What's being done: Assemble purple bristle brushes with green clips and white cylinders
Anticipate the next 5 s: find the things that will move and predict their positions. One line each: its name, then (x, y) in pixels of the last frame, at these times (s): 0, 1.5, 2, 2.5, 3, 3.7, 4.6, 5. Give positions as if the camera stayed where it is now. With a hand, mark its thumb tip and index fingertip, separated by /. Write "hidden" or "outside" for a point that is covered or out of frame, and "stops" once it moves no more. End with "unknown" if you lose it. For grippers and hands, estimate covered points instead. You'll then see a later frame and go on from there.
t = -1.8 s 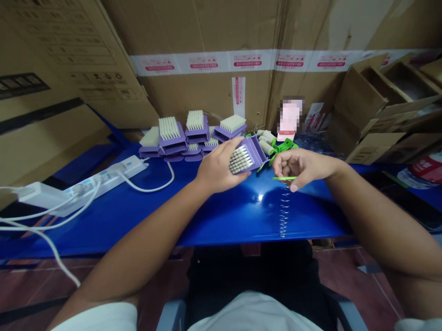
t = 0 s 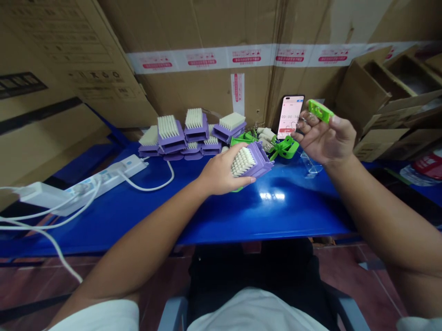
green clip with metal spring: (320, 111) (311, 117) (310, 118) (309, 119) (307, 120) (306, 122) (298, 127) (298, 128)
right hand: (324, 123)/(287, 108) (317, 127)/(297, 109) (313, 129)/(298, 112) (316, 129)/(301, 112) (312, 130)/(298, 113) (308, 133)/(297, 116) (300, 141)/(288, 121) (299, 142)/(287, 121)

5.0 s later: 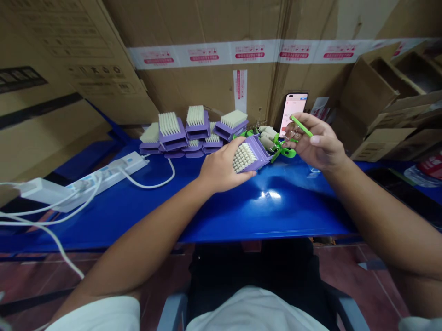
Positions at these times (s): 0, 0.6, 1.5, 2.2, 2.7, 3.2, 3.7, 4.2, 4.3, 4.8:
green clip with metal spring: (301, 126) (300, 127) (298, 128) (297, 129) (296, 130) (295, 131) (295, 131) (293, 135) (294, 135) (288, 145)
right hand: (303, 141)/(290, 119) (302, 144)/(289, 120) (301, 144)/(288, 121) (298, 145)/(287, 122) (297, 146)/(287, 123) (296, 147)/(286, 124) (296, 149)/(285, 122) (297, 151)/(283, 125) (297, 151)/(283, 125) (290, 167)/(277, 133)

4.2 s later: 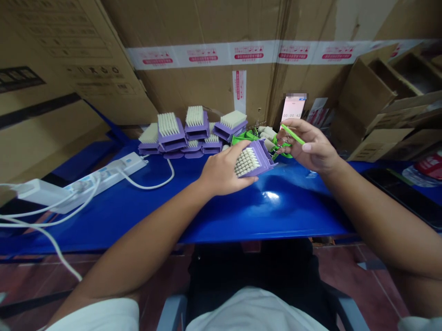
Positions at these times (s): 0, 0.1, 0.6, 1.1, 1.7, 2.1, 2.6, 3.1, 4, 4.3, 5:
purple brush with white bristles: (252, 161) (252, 161) (251, 159) (250, 160) (242, 157) (243, 158) stops
green clip with metal spring: (293, 135) (293, 135) (288, 146) (286, 148) (277, 152) stops
left hand: (252, 178)/(249, 142) (252, 178)/(248, 142) (249, 177)/(247, 141) (246, 176)/(247, 142) (235, 169)/(238, 140) (237, 171)/(244, 142) stops
right hand: (297, 151)/(282, 125) (297, 151)/(282, 126) (290, 167)/(277, 134) (286, 166)/(276, 139) (279, 166)/(268, 143) stops

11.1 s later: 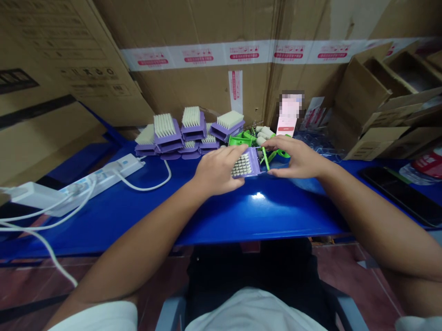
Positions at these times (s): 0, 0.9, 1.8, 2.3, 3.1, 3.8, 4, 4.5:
right hand: (267, 174)/(258, 150) (265, 176)/(258, 150) (264, 176)/(257, 150) (262, 172)/(257, 149) stops

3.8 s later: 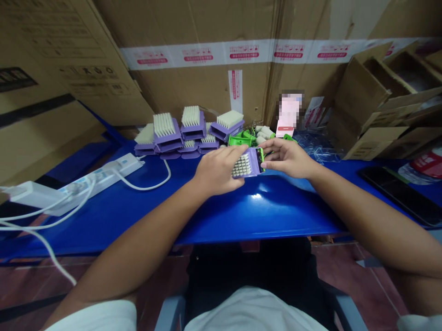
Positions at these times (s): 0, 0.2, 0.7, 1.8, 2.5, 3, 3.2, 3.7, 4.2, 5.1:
right hand: (260, 170)/(258, 150) (260, 172)/(258, 150) (259, 169)/(257, 151) (256, 168)/(256, 151) (255, 170)/(255, 150) (254, 171)/(255, 150) (254, 170)/(257, 147) (257, 168)/(257, 153) (256, 167)/(256, 153) (258, 164)/(270, 148)

